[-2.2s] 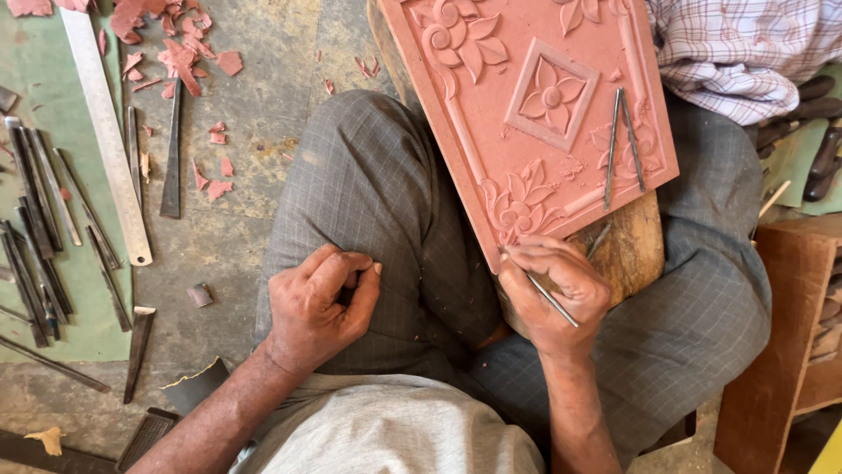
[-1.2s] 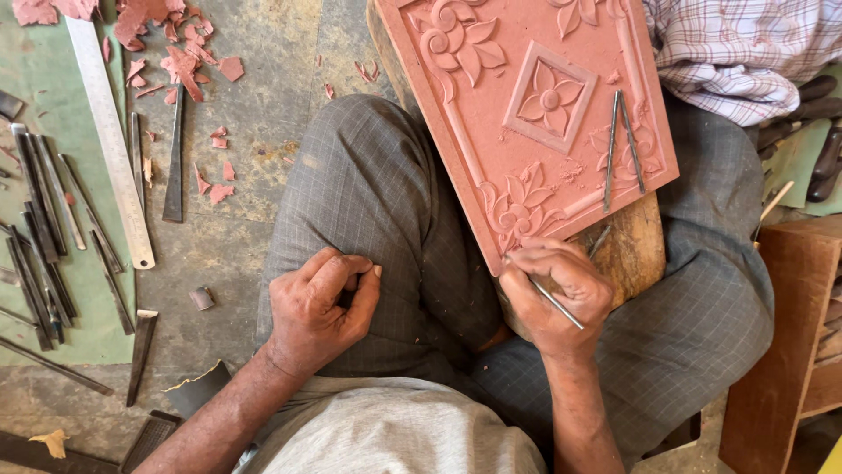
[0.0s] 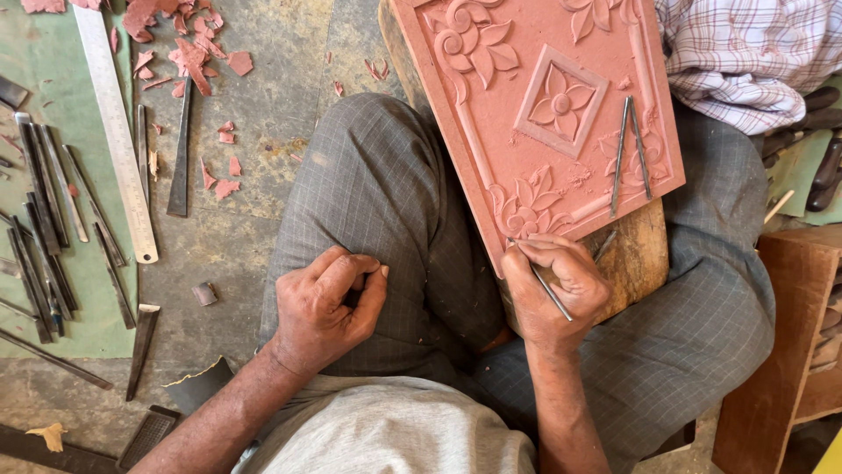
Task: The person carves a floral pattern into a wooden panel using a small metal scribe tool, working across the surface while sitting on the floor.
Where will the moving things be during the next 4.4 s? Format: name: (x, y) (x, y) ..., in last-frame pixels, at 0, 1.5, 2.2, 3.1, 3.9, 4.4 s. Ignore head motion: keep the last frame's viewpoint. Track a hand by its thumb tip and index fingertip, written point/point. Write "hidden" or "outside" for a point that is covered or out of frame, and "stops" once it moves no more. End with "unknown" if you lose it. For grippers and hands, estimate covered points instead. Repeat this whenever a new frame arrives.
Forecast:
thin metal scribe tool: (541, 280) (537, 265) (542, 281) (623, 273) (570, 251) (582, 249)
right hand: (518, 246)/(523, 247) (508, 242)/(514, 237) (507, 250)/(512, 244) (576, 262)/(580, 247) (536, 255)/(546, 250) (546, 247)/(556, 244)

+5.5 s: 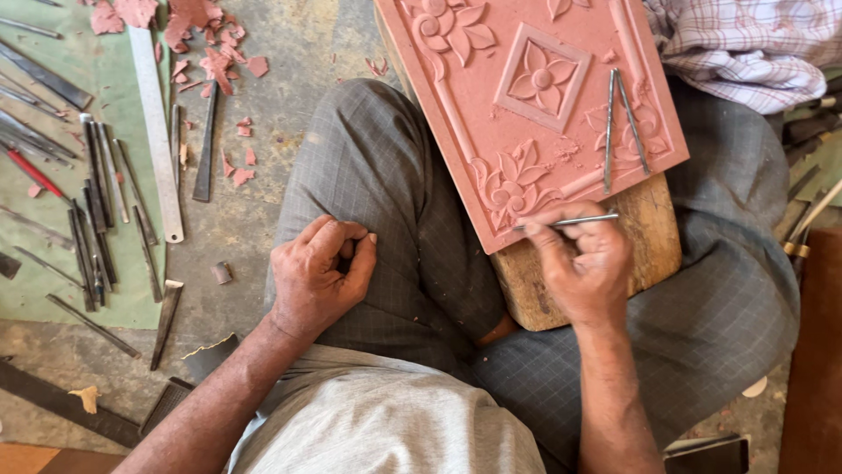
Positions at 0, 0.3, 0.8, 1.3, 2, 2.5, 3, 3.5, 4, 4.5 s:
right hand: (531, 225)/(539, 219) (531, 222)/(541, 219) (528, 225)/(534, 221) (540, 220)/(547, 217) stops

